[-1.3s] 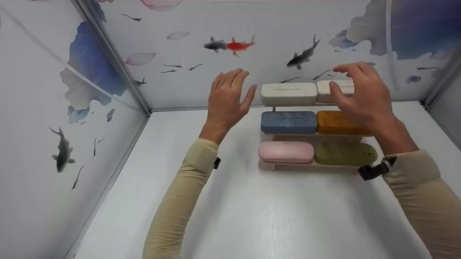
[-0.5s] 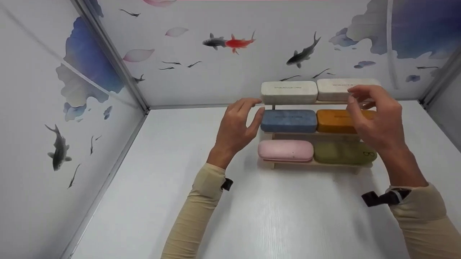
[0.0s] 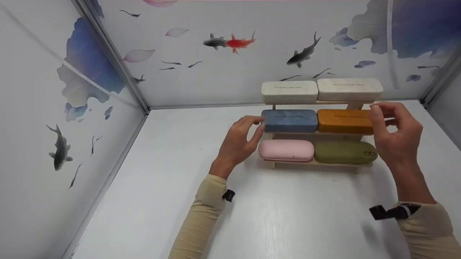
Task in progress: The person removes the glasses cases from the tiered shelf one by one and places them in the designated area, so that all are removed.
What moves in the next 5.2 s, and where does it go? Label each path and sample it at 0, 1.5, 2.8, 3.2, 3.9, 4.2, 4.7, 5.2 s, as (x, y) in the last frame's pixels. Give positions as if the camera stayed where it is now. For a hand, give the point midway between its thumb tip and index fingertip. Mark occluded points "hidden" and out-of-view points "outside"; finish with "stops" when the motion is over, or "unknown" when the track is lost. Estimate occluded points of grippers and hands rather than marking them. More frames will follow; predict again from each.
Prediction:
pink glasses case: (287, 150) (287, 150) (287, 150) (287, 150) (281, 150) (278, 148) (273, 143) (257, 133)
left hand: (268, 125) (268, 138) (276, 150) (275, 150) (270, 148) (267, 146) (263, 142) (247, 134)
right hand: (375, 108) (368, 147) (359, 157) stops

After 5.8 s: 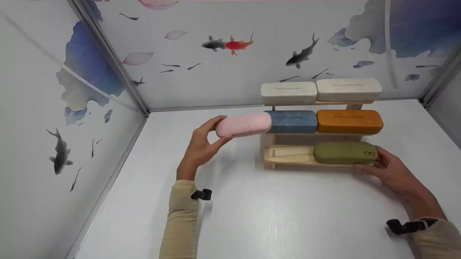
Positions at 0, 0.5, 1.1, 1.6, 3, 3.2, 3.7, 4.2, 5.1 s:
pink glasses case: (243, 124) (236, 121) (234, 127) (237, 128) stops
left hand: (233, 128) (227, 125) (228, 130) (230, 128) (233, 123) (233, 119) (235, 117) (261, 128) (299, 151)

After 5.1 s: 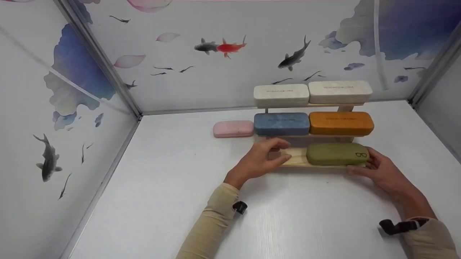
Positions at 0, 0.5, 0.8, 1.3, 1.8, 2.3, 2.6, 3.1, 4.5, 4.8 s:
green glasses case: (338, 154) (338, 154) (338, 154) (338, 154) (338, 154) (337, 155) (335, 154) (333, 153) (311, 137) (291, 129)
left hand: (292, 153) (305, 153) (312, 153) (322, 153) (324, 153) (323, 151) (322, 151) (320, 150) (295, 136) (277, 131)

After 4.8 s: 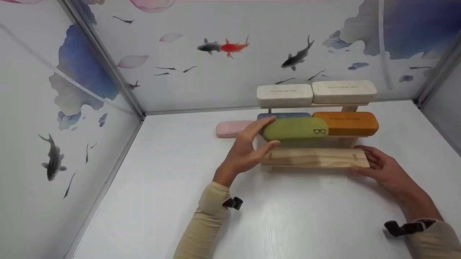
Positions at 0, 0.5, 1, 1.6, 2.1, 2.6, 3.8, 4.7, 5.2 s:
green glasses case: (295, 129) (269, 126) (243, 115) (225, 115) (209, 123) (197, 128) (197, 132) stops
left hand: (280, 131) (255, 128) (230, 119) (216, 120) (203, 127) (192, 131) stops

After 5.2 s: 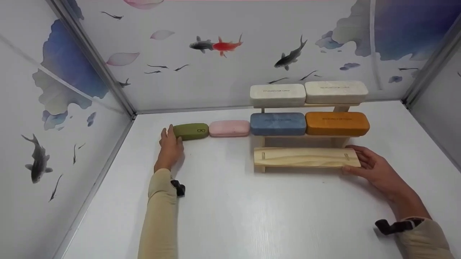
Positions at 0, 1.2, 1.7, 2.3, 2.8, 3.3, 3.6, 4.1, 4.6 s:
left hand: (180, 131) (251, 118) (263, 121) (261, 123) (261, 123) (262, 123) (263, 123) (260, 125) (254, 125)

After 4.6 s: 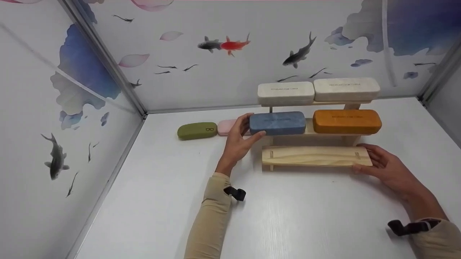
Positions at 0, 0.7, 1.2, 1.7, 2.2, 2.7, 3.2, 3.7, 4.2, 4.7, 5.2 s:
blue glasses case: (277, 123) (263, 124) (249, 125) (235, 130) (237, 138) stops
left hand: (262, 124) (249, 125) (235, 127) (223, 132) (225, 137) (227, 139) (226, 143) (227, 143) (225, 141) (225, 140) (244, 129)

